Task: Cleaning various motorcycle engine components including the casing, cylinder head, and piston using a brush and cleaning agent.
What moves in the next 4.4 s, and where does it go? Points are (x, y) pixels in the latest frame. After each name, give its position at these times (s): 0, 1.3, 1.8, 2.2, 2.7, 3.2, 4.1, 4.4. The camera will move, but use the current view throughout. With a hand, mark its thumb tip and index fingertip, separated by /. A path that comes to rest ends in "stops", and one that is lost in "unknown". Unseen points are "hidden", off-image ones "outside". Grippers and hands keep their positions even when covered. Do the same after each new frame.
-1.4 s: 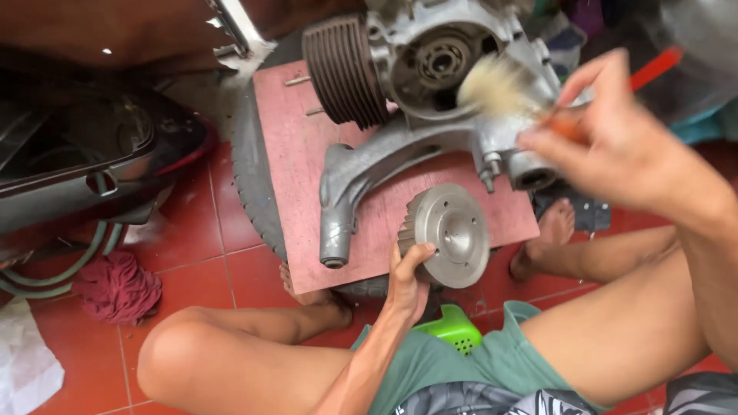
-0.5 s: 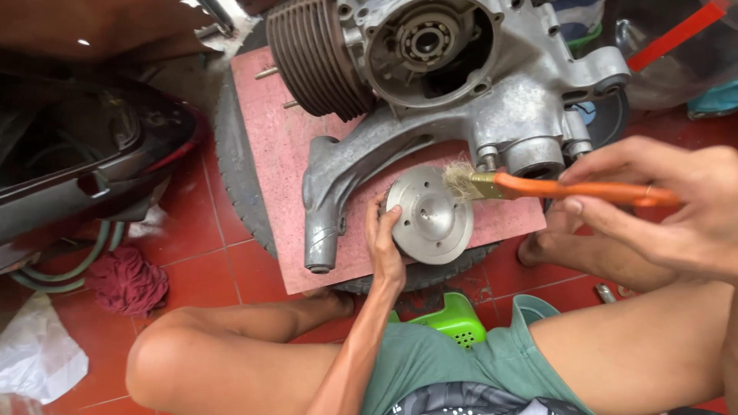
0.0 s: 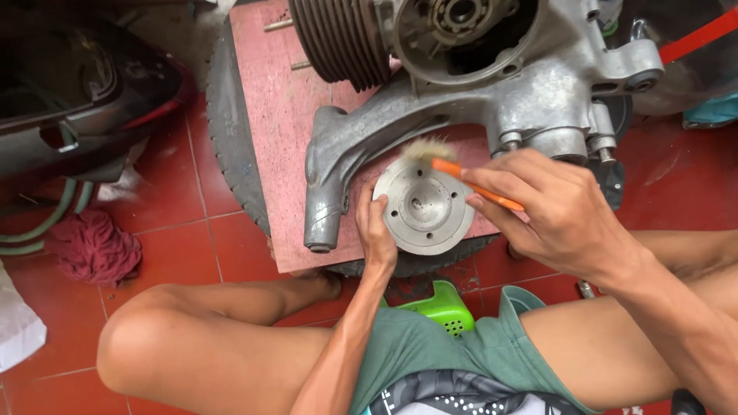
orange-handled paintbrush: (464, 175) (428, 209) (452, 210) (474, 204) (485, 251) (472, 222) (461, 181) (405, 275)
left hand: (382, 201)/(388, 179) (361, 188)/(382, 180) (377, 194)/(383, 184) (378, 198)/(380, 184) (375, 198)/(380, 187) (373, 196)/(380, 186) (359, 195)/(382, 183) (341, 196)/(383, 182)
right hand: (479, 197)/(472, 175) (439, 237)/(422, 217) (456, 234)/(446, 212) (481, 218)/(473, 213) (489, 254)/(491, 261) (475, 258)/(468, 243) (464, 217)/(460, 196) (435, 301)/(415, 277)

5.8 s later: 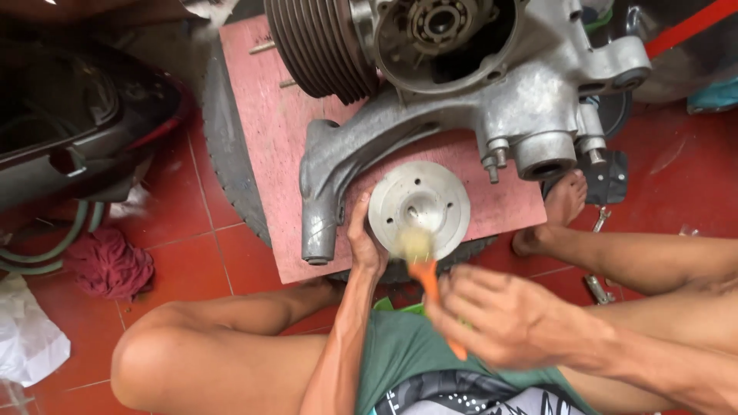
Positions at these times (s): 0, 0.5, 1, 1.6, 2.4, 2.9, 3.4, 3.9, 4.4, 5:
round finned aluminium cylinder head: (419, 211) (418, 207) (418, 210) (419, 211) (418, 215) (418, 212) (421, 211) (419, 207) (418, 202) (537, 129)
orange-handled paintbrush: (432, 288) (435, 270) (465, 209) (476, 200) (474, 184) (445, 247) (411, 296) (499, 268) (522, 228) (591, 214)
left hand: (365, 199)/(386, 184) (383, 202)/(384, 183) (386, 202)/(386, 183) (385, 207)/(384, 185) (376, 210)/(382, 187) (373, 205)/(383, 183) (349, 201)/(385, 182) (380, 200)/(387, 183) (371, 199)/(395, 180) (462, 152)/(476, 112)
right hand: (454, 318)/(430, 290) (458, 294)/(438, 277) (479, 220)/(468, 207) (487, 206)/(476, 196) (487, 222)/(475, 197) (456, 284)/(437, 255) (431, 331)/(418, 310) (505, 272)/(501, 264) (487, 215)/(479, 170) (675, 134)/(592, 126)

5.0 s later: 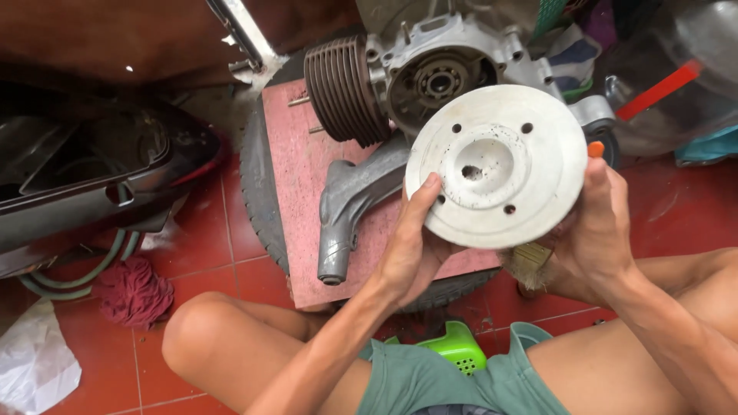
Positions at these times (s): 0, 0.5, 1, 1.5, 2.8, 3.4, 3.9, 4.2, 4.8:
round finned aluminium cylinder head: (496, 167) (466, 187) (466, 185) (459, 196) (448, 221) (460, 210) (460, 212) (432, 228) (435, 237)
orange-handled paintbrush: (548, 236) (540, 215) (541, 208) (534, 212) (527, 251) (544, 230) (530, 244) (509, 255) (509, 256)
left hand: (433, 186)/(449, 156) (423, 195)/(432, 172) (425, 196)/(439, 184) (418, 199)/(424, 174) (401, 229)/(412, 187) (402, 251)/(398, 182) (403, 244)/(392, 184) (396, 230)/(381, 197) (391, 232)/(393, 209)
right hand: (597, 168)/(544, 165) (515, 195)/(510, 169) (514, 180)/(507, 154) (493, 214)/(498, 152) (467, 270)/(489, 181) (541, 203)/(513, 175) (528, 200)/(505, 215) (474, 225)/(488, 262) (472, 227)/(493, 262)

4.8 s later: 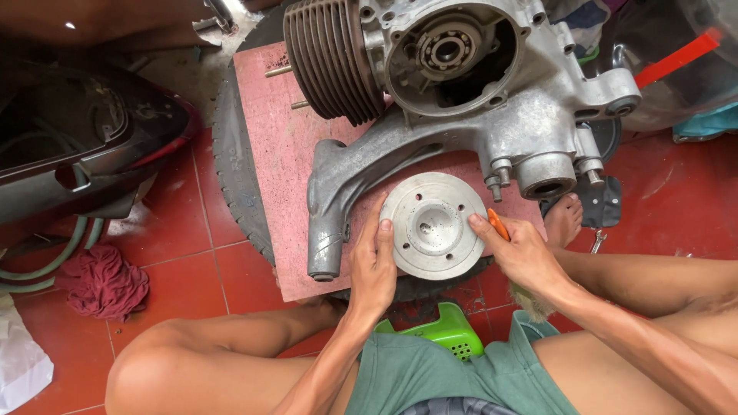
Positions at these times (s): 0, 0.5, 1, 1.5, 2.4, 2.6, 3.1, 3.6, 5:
orange-handled paintbrush: (511, 248) (507, 253) (509, 246) (510, 214) (429, 280) (460, 216) (486, 263) (486, 289) (495, 258)
left hand: (387, 220)/(389, 195) (390, 218)/(389, 196) (385, 217)/(380, 196) (388, 212)/(387, 199) (350, 199)/(399, 193) (356, 197)/(397, 192) (386, 204)/(398, 193) (382, 196)/(403, 193) (390, 210)/(395, 189)
right hand: (472, 216)/(493, 254) (467, 223)/(490, 257) (462, 238)/(489, 260) (510, 213)/(499, 204) (442, 296)/(418, 273) (465, 241)/(450, 222) (492, 275)/(480, 272) (489, 297)/(476, 297) (500, 274)/(486, 256)

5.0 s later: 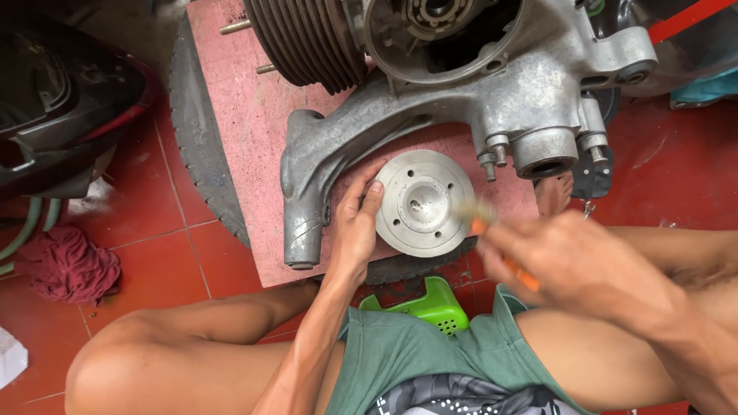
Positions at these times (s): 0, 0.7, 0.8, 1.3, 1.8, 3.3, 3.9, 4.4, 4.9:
orange-handled paintbrush: (494, 242) (450, 273) (468, 243) (447, 246) (451, 241) (467, 220) (461, 240) (455, 237) (490, 213)
left hand: (379, 189)/(384, 165) (382, 187)/(390, 167) (384, 188)/(391, 167) (380, 189)/(389, 165) (382, 191)/(387, 165) (397, 201)/(393, 167) (394, 200)/(391, 168) (395, 197)/(393, 167) (398, 202)/(397, 170)
right hand: (498, 258)/(484, 240) (470, 293)/(448, 276) (467, 259)/(454, 242) (445, 255)/(426, 232) (449, 253)/(432, 229) (453, 232)/(437, 213) (445, 245)/(437, 230) (449, 241)/(442, 243) (461, 207)/(449, 205)

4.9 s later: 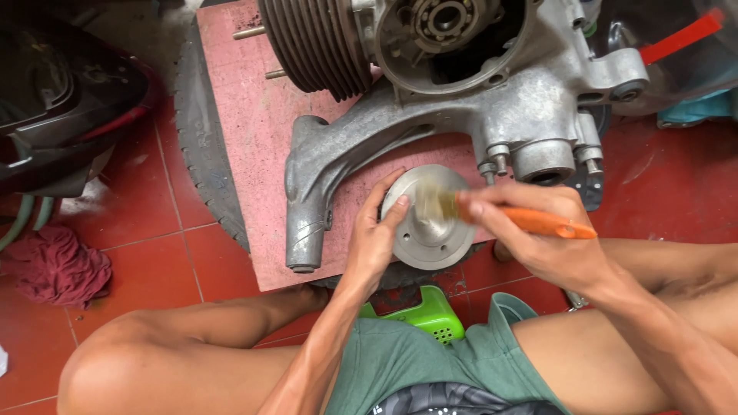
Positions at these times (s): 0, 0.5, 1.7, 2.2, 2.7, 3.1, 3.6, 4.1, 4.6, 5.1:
round finned aluminium cylinder head: (429, 217) (422, 219) (422, 220) (414, 219) (414, 222) (414, 222) (418, 221) (419, 220) (420, 222) (424, 223)
orange-handled paintbrush: (503, 216) (484, 201) (512, 249) (518, 287) (491, 255) (479, 300) (451, 317) (448, 261) (441, 284) (477, 237)
left hand: (409, 203)/(408, 172) (382, 193)/(393, 176) (380, 192)/(392, 174) (378, 189)/(385, 179) (380, 189)/(387, 179) (381, 190)/(387, 180) (386, 188)/(394, 178) (373, 191)/(391, 176) (378, 190)/(397, 175) (381, 191)/(399, 176)
right hand: (474, 209)/(463, 207) (469, 181)/(463, 188) (499, 264)/(485, 230) (503, 294)/(480, 270) (496, 261)/(470, 227) (477, 310)/(455, 289) (447, 314)/(435, 285) (448, 267)/(431, 230) (436, 283)/(424, 251) (456, 241)/(446, 227)

